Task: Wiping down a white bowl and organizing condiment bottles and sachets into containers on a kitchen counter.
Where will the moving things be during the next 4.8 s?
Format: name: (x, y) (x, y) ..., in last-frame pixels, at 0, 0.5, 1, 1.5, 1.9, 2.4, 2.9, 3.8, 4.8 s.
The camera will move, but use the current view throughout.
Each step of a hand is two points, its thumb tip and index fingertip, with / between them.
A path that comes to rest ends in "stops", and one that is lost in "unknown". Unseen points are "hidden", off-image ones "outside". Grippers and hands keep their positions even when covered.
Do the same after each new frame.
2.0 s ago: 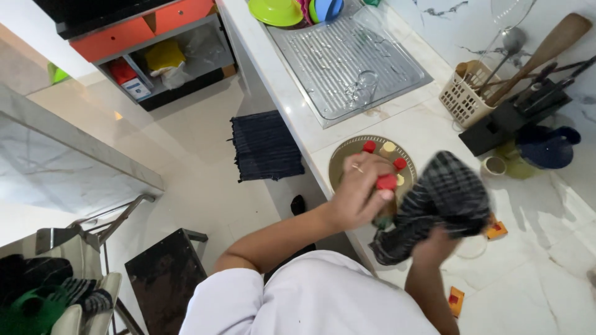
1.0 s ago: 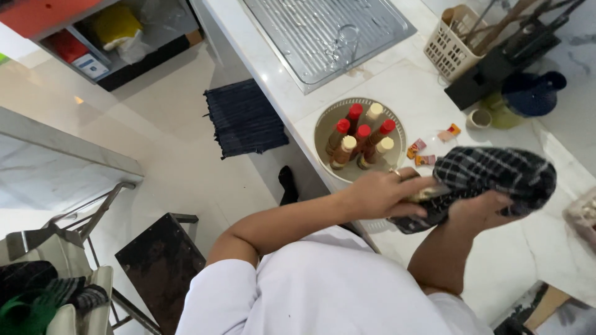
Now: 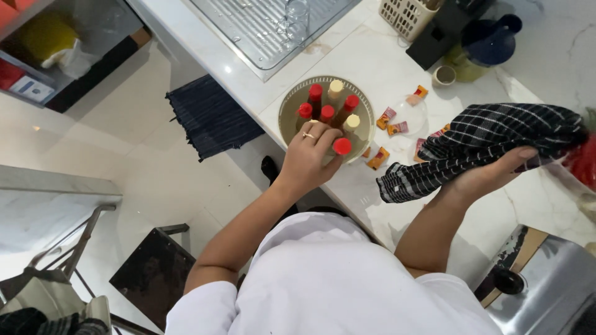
black checked cloth: (484, 141) (474, 146) (460, 148) (433, 146) (416, 147) (375, 159) (371, 160) (342, 177) (317, 176)
red-capped sauce bottle: (339, 149) (342, 154) (344, 148) (346, 145) (340, 146) (338, 132) stops
white perforated bowl: (327, 119) (327, 119) (327, 119) (327, 119) (327, 119) (332, 127) (335, 115) (336, 109) (336, 109)
left hand: (341, 155)/(341, 133) (341, 159)/(339, 146) (341, 152)/(346, 137) (343, 153)/(348, 135) (342, 162)/(338, 153) (301, 145)/(284, 122) (295, 131)/(284, 109) (301, 183)/(299, 174) (309, 167)/(307, 162)
right hand: (530, 155)/(531, 126) (519, 155)/(519, 129) (507, 151)/(498, 127) (470, 137)/(467, 129) (438, 132)/(437, 127) (374, 140)/(384, 132) (373, 136)/(386, 128) (347, 186)/(369, 178) (439, 227)/(452, 222)

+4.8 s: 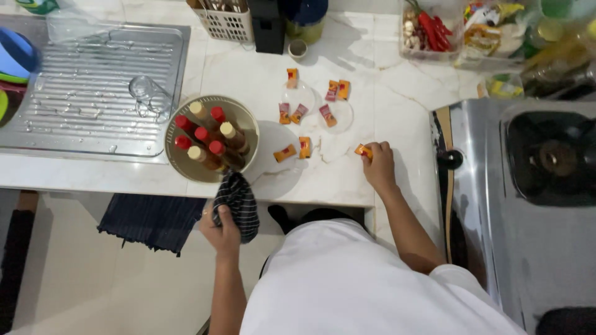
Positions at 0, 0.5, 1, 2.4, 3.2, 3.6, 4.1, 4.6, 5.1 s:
black checked cloth: (237, 203) (257, 173) (256, 171) (294, 150) (234, 246) (197, 250) (218, 268) (211, 286) (218, 270)
small clear plastic container: (297, 100) (297, 100) (294, 91) (293, 144) (205, 238) (190, 240) (184, 252) (172, 271) (199, 245)
orange sauce sachet: (364, 151) (364, 117) stops
left hand: (223, 202)/(221, 198) (241, 174)/(237, 168) (241, 177)/(236, 159) (303, 166)/(302, 153) (191, 241)/(203, 223) (229, 253)/(200, 245) (218, 265)/(205, 253) (167, 280)/(191, 260) (189, 272)/(193, 245)
right hand: (364, 156)/(369, 145) (319, 118)/(325, 98) (284, 103)/(294, 73) (300, 166)/(290, 116) (220, 278)/(186, 250) (186, 226)/(168, 220) (176, 255)/(163, 238) (188, 300)/(147, 277) (221, 243)/(183, 217)

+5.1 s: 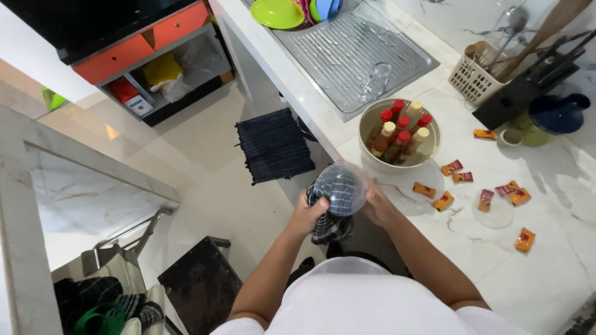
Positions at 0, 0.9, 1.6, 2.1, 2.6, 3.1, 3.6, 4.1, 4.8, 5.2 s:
black checked cloth: (330, 216) (350, 208) (365, 194) (288, 202) (267, 213) (333, 207) (386, 213) (481, 202) (367, 180) (382, 196)
small clear plastic container: (342, 189) (353, 200) (296, 163) (294, 187) (265, 207) (320, 222) (370, 216) (418, 187) (371, 171) (372, 174)
left hand: (319, 196)/(330, 187) (350, 202)/(346, 184) (273, 168)/(288, 177) (294, 203)/(299, 198) (273, 219)/(279, 211) (301, 224)/(311, 225) (354, 201)/(368, 189) (406, 185)/(401, 154) (366, 170)/(369, 161) (361, 163)/(375, 159)
right hand: (363, 201)/(349, 165) (352, 220)/(344, 193) (363, 173)/(366, 158) (297, 218)/(297, 191) (278, 225)/(275, 197) (348, 194)/(341, 179) (381, 228)/(393, 226) (520, 202)/(496, 180) (372, 191)/(373, 181) (374, 198)/(372, 184)

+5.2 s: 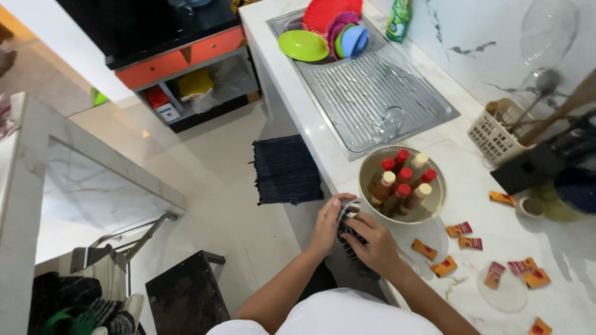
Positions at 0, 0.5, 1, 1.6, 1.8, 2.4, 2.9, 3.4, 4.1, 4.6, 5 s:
black checked cloth: (351, 237) (350, 257) (345, 261) (333, 268) (337, 262) (346, 260) (361, 229) (299, 238) (292, 249) (307, 250) (350, 226)
small clear plastic container: (347, 213) (344, 212) (336, 217) (326, 221) (336, 221) (349, 227) (310, 210) (315, 231) (307, 230) (317, 231) (329, 222)
left hand: (337, 201)/(353, 199) (343, 205)/(349, 198) (336, 209)/(341, 198) (329, 212)/(335, 203) (330, 217)/(341, 205) (317, 205)/(333, 204) (288, 202)/(296, 215) (299, 217)/(310, 226) (297, 216)/(306, 227) (311, 229)/(313, 237) (307, 217)/(314, 214)
right hand: (343, 238)/(343, 223) (339, 235)/(339, 221) (338, 234)/(337, 219) (333, 239)/(330, 221) (344, 229)/(339, 210) (366, 225)/(358, 232) (368, 204)/(365, 196) (307, 215)/(308, 198) (304, 213)/(302, 194) (326, 210)/(321, 187) (355, 221)/(363, 210)

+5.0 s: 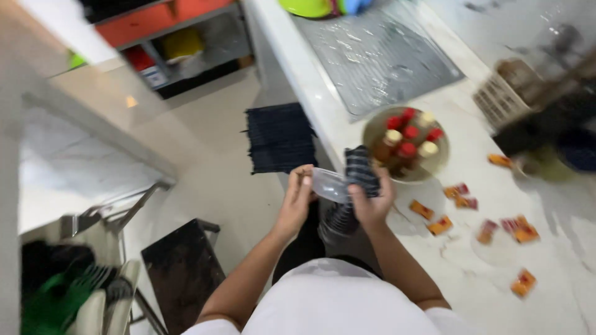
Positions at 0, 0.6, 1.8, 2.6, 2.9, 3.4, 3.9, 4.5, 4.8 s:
black checked cloth: (354, 186) (405, 212) (436, 261) stops
small clear plastic container: (330, 185) (349, 188) (344, 184) (349, 196) (343, 196) (336, 201) (345, 210) (350, 204) (351, 201)
orange sauce sachet: (421, 209) hidden (425, 209) (356, 196) (350, 197) (340, 203) (344, 212) (352, 203) (354, 199)
orange sauce sachet: (440, 225) (440, 225) hidden (441, 221) (440, 216) (438, 207) hidden hidden hidden
orange and red sauce sachet: (466, 203) (466, 203) (466, 203) (466, 203) (466, 203) (466, 203) (466, 203) (450, 194) (444, 192)
left hand: (306, 180)/(314, 177) (334, 182)/(348, 170) (319, 175)/(342, 169) (329, 179)/(348, 178) (323, 181)/(342, 181) (316, 187)/(334, 186) (329, 194)/(347, 195) (331, 186)/(351, 187) (332, 183)/(351, 184)
right hand: (357, 183)/(365, 172) (394, 227)/(414, 208) (414, 218)/(419, 206) (427, 220)/(443, 209) (424, 219)/(437, 209) (428, 210)/(438, 195) (369, 209)/(374, 193) (461, 197)/(463, 181) (445, 195)/(447, 184)

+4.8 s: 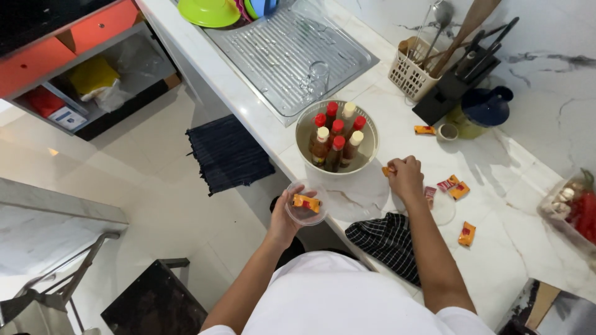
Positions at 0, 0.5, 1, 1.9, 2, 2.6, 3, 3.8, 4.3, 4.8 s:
small clear plastic container: (306, 203) (323, 206) (319, 207) (280, 201) (281, 203) (255, 216) (227, 233) (207, 230) (234, 223) (257, 218)
orange sauce sachet: (306, 202) (323, 206) hidden hidden hidden hidden hidden hidden hidden hidden
orange and red sauce sachet: (388, 170) (367, 184) (324, 203) hidden hidden hidden hidden hidden hidden hidden
orange and red sauce sachet: (396, 166) (396, 166) (398, 172) hidden hidden (428, 133) (291, 177) (180, 241) (218, 224) hidden
orange sauce sachet: (425, 130) (425, 130) (425, 130) (412, 135) (413, 138) (439, 122) (301, 189) (187, 246) (219, 230) hidden
left hand: (283, 191)/(303, 186) (302, 190)/(321, 189) (298, 192)/(319, 191) (252, 197)/(275, 187) (252, 199)/(273, 188) (226, 218)/(246, 203) (195, 238)/(219, 219) (169, 243)/(195, 213) (198, 230)/(226, 205) (228, 216)/(254, 199)
right hand: (391, 172)/(390, 162) (369, 186)/(370, 176) (399, 172)/(393, 161) (412, 138)/(412, 133) (412, 140)/(412, 134) (433, 122)/(437, 123) (296, 169)/(294, 161) (207, 219)/(206, 211) (241, 216)/(233, 195) (276, 220)/(266, 197)

